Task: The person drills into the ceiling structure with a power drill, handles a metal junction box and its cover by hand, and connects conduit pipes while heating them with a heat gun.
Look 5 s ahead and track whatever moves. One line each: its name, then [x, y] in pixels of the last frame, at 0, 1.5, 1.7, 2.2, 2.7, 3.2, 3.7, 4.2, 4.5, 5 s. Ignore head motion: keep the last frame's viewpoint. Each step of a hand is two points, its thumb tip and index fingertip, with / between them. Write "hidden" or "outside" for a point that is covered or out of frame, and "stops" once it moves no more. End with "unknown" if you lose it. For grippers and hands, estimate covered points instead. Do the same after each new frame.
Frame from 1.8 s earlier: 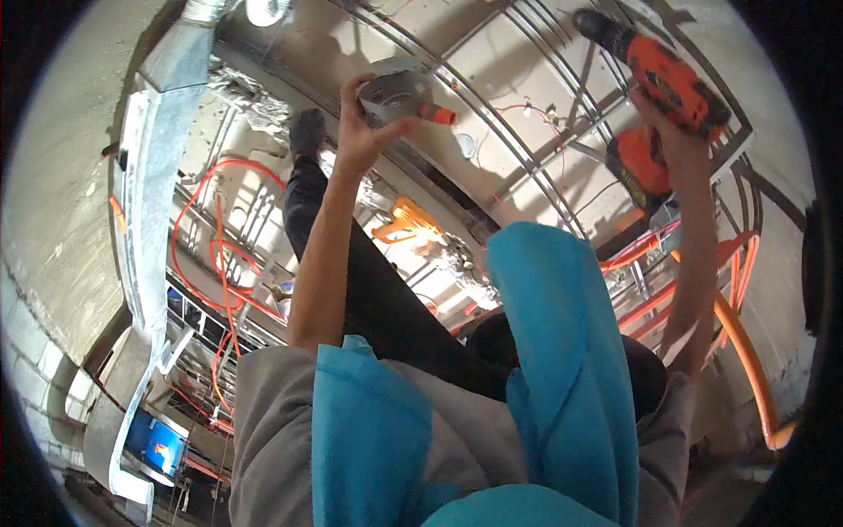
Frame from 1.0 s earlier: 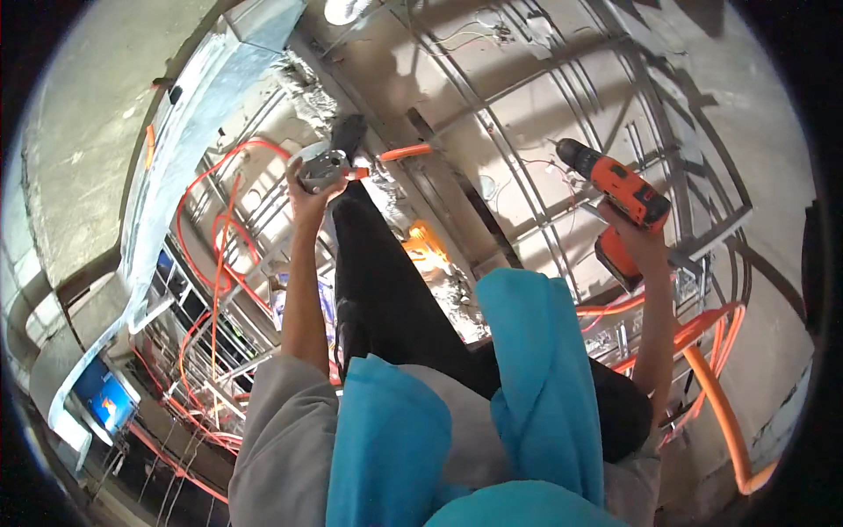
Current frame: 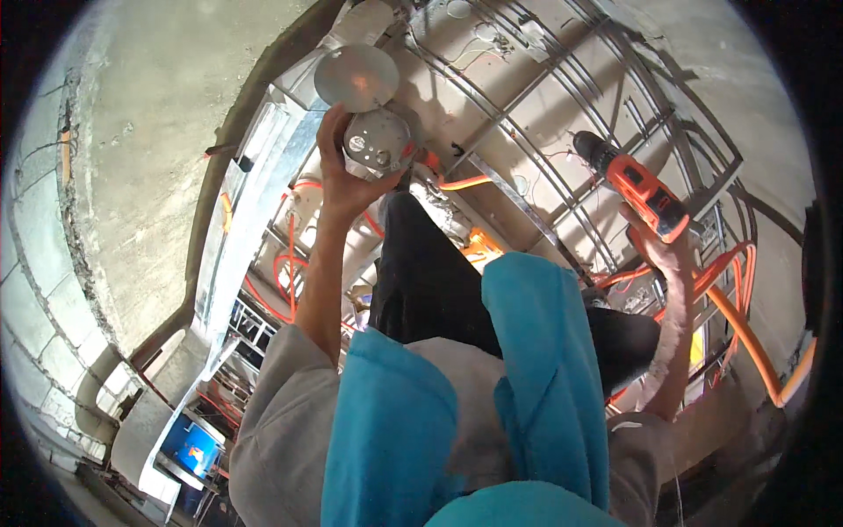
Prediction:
orange and black cordless drill: [640, 194] [249, 125] [250, 126] [255, 126] [236, 127] stops
metal junction box with orange connector: [378, 140] [328, 324] [321, 317] [295, 288] [241, 174] [333, 115] [723, 385] [702, 460] [687, 449] [613, 339]
round metal cover plate: [356, 79] [310, 310] [303, 305] [276, 274] [222, 116] outside hidden hidden hidden [751, 307]
left hand: [403, 169]/[339, 106] [347, 327]/[309, 317] [340, 322]/[301, 314] [316, 294]/[274, 282] [275, 206]/[211, 151] [389, 237]/outside unknown
right hand: [626, 214]/[633, 196] [260, 141]/[240, 132] [261, 140]/[240, 133] [266, 138]/[247, 131] [333, 113]/[334, 91] [507, 96]/[513, 43] [787, 386]/[787, 338] [748, 444]/[757, 422] [731, 460]/[744, 435] [708, 381]/[707, 340]

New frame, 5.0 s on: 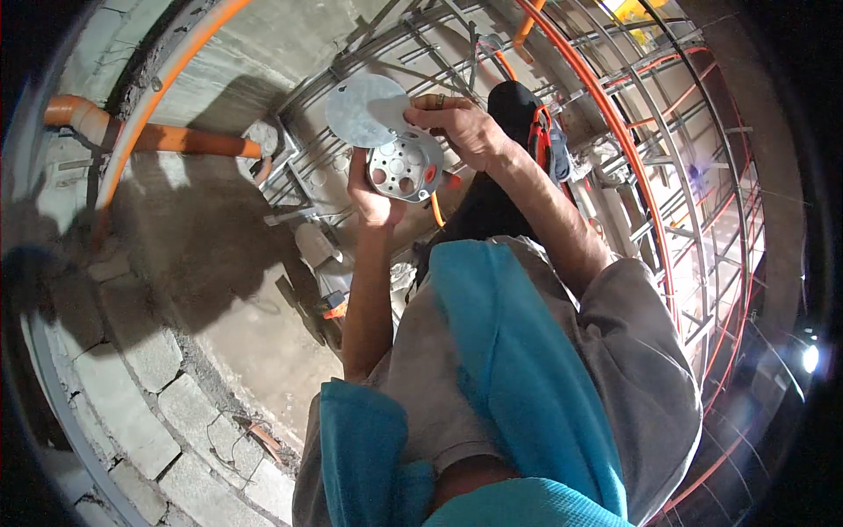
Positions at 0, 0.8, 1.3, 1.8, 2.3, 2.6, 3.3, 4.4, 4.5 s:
metal junction box with orange connector: [403, 165] [408, 216] [422, 189] [420, 177] [413, 175] [406, 174] [414, 163] [431, 170] [435, 170]
round metal cover plate: [367, 111] [387, 165] [421, 176] [419, 165] [417, 166] [409, 167] [431, 164] [448, 174] [451, 174]
left hand: [351, 149]/[378, 128] [409, 219]/[390, 190] [393, 151]/[419, 146] [382, 152]/[412, 135] [373, 147]/[398, 135] [374, 148]/[394, 133] [388, 136]/[412, 124] [408, 133]/[431, 126] [411, 134]/[434, 128]
right hand: [409, 112]/[404, 112] [412, 160]/[408, 157] [422, 161]/[395, 141] [448, 138]/[452, 130] [423, 189]/[446, 162] [425, 181]/[438, 166] [453, 172]/[462, 152] [472, 183]/[472, 177] [473, 186]/[473, 179]

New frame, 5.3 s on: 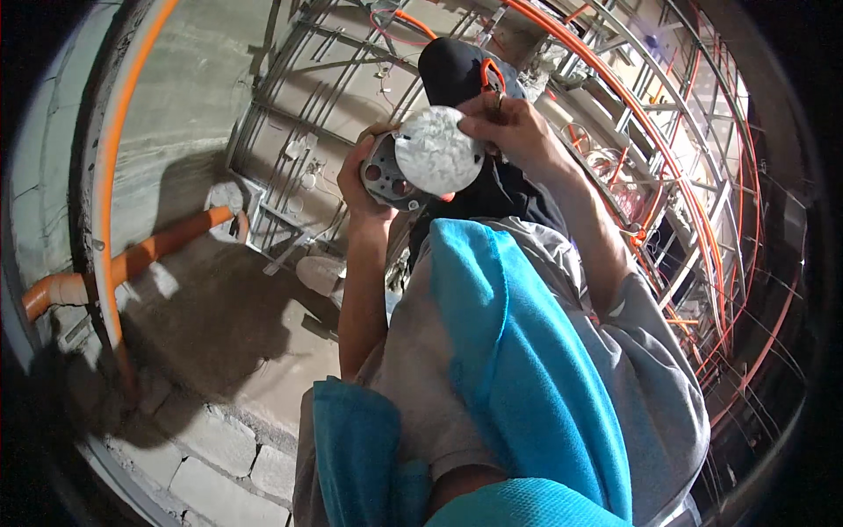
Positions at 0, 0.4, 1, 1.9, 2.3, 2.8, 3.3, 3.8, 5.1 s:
metal junction box with orange connector: [395, 173] [391, 168] [379, 162] [381, 191] [353, 196] [180, 194] [162, 169] [296, 258] [351, 264]
round metal cover plate: [439, 150] [421, 101] [393, 96] [357, 148] [361, 72] [498, 89] [522, 86] [586, 171] [604, 235]
left hand: [360, 143]/[386, 126] [352, 135]/[383, 115] [339, 137]/[358, 120] [313, 147]/[383, 135] [290, 187]/[325, 139] [135, 208]/[152, 155] [129, 170]/[143, 148] [270, 252]/[282, 239] [333, 248]/[340, 239]
right hand: [462, 125]/[458, 119] [408, 62]/[396, 56] [360, 52]/[384, 61] [290, 181]/[314, 143] [308, 50]/[342, 53] [509, 49]/[496, 61] [548, 92]/[552, 71] [596, 164]/[600, 153] [593, 229]/[599, 229]

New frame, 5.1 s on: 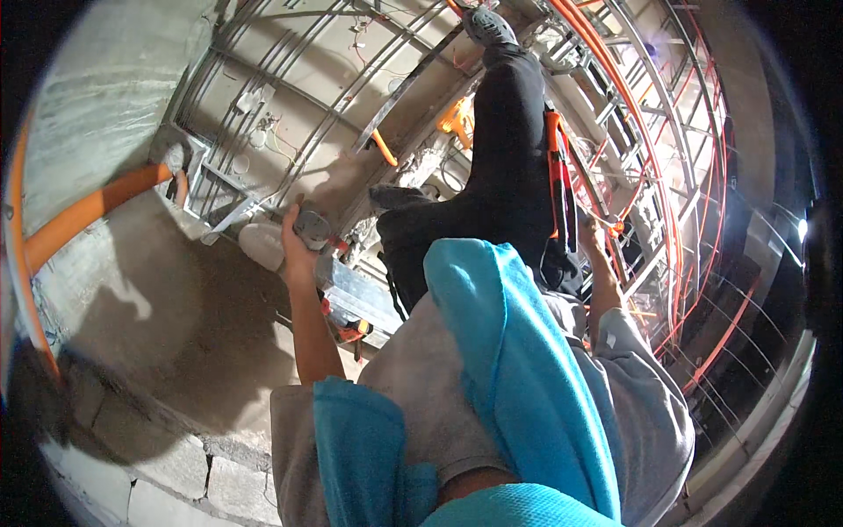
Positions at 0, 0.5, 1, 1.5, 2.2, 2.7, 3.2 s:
metal junction box with orange connector: [312, 228] [297, 231] [324, 196] [411, 115] stops
round metal cover plate: [585, 227] [587, 227] [533, 64] [529, 43] hidden hidden hidden
left hand: [292, 207]/[301, 195] [282, 209]/[290, 198] [306, 176]/[312, 170] [411, 104]/[402, 94] [407, 100]/[405, 94] [405, 94]/[406, 90] [405, 93]/[406, 87]
right hand: [575, 218]/[581, 219] [587, 235]/[591, 233] [544, 68]/[547, 70] [541, 55]/[540, 65] [538, 52]/[534, 62] [539, 47]/[537, 58] [538, 45]/[530, 56]

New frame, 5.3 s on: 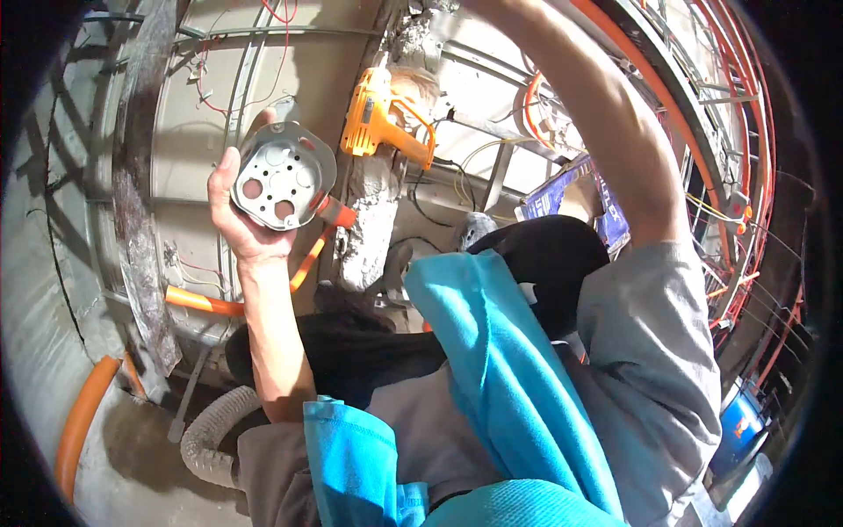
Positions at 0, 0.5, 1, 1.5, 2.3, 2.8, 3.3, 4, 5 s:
metal junction box with orange connector: [283, 177] [292, 190] [312, 187] [208, 311] hidden hidden hidden hidden hidden
left hand: [219, 156]/[270, 118] [229, 167]/[285, 127] [247, 163]/[303, 125] [127, 278]/[212, 199] unknown

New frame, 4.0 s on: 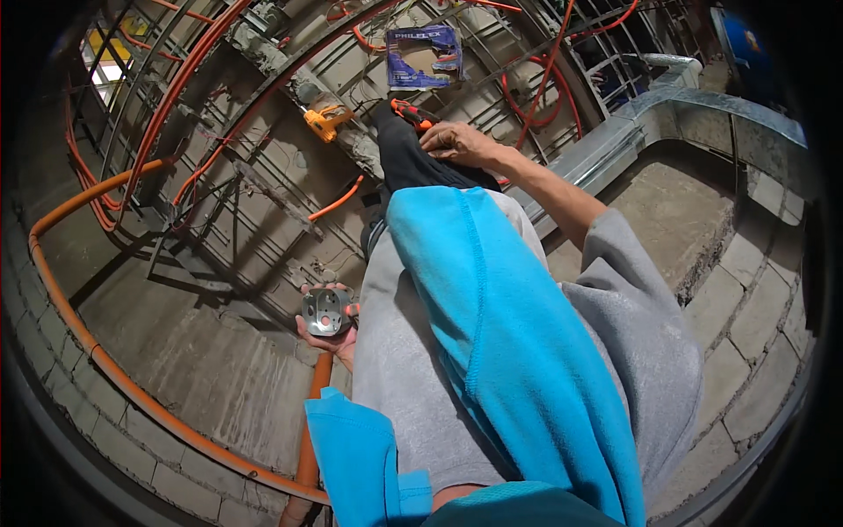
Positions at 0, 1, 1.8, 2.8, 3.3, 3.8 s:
metal junction box with orange connector: hidden [329, 305] [334, 304] [340, 325] [317, 281] [306, 268]
right hand: [434, 156]/[430, 147] [432, 177]/[429, 170] [412, 185]/[406, 178] [437, 168]/[421, 159] [422, 166]/[418, 159] [340, 288]/[331, 279]

